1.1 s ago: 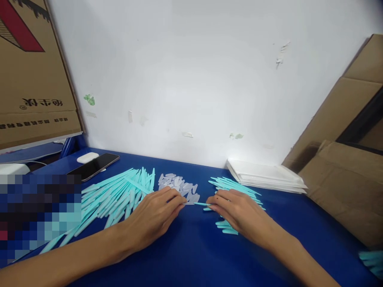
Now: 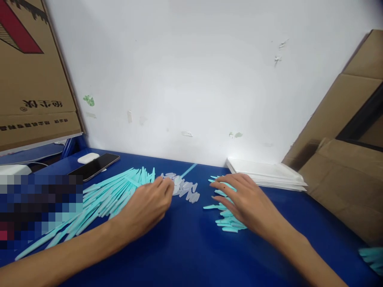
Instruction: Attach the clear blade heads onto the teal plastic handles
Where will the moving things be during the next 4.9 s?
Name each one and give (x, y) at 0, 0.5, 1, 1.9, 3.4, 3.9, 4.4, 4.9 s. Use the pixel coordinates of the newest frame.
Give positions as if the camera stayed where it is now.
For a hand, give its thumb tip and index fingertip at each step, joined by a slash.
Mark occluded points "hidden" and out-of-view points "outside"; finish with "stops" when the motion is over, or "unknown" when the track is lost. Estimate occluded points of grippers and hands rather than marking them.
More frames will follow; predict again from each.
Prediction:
teal plastic handle: (187, 171) (154, 193) stops
teal plastic handle: (212, 207) (211, 206) (206, 192) (203, 205) (209, 239) (204, 210) (203, 209) (200, 214)
clear blade head: hidden hidden hidden (201, 217) (189, 219) (191, 214) (191, 211) (194, 213)
left hand: (160, 195)/(168, 192) (150, 189)/(145, 199) (171, 202)/(170, 202) (182, 220)/(186, 215) (177, 216)/(183, 219) (180, 213)/(187, 214) (183, 212)/(190, 208) (186, 215)/(192, 210)
right hand: (217, 196)/(211, 187) (219, 205)/(220, 209) (218, 198)/(209, 196) (216, 206)/(208, 204) (204, 215)/(221, 229) (206, 203)/(217, 218) (206, 202)/(216, 217) (205, 209)/(198, 208)

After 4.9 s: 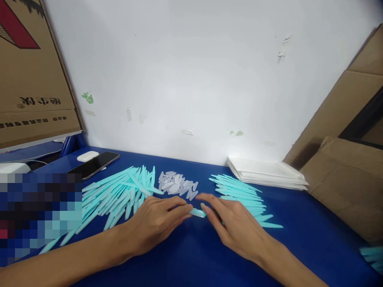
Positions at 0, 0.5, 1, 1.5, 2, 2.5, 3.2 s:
teal plastic handle: (201, 214) (203, 219) (204, 208) (150, 199) hidden hidden hidden
left hand: (186, 214)/(193, 209) (180, 217)/(192, 215) (179, 215)/(194, 205) (139, 178)/(139, 185) (150, 189)/(161, 187) (160, 191)/(160, 196) (185, 225)/(200, 216)
right hand: (206, 208)/(199, 207) (209, 214)/(195, 197) (220, 204)/(201, 186) (222, 192)/(212, 182) (218, 196)/(210, 192) (222, 196)/(218, 195) (223, 207)/(226, 210)

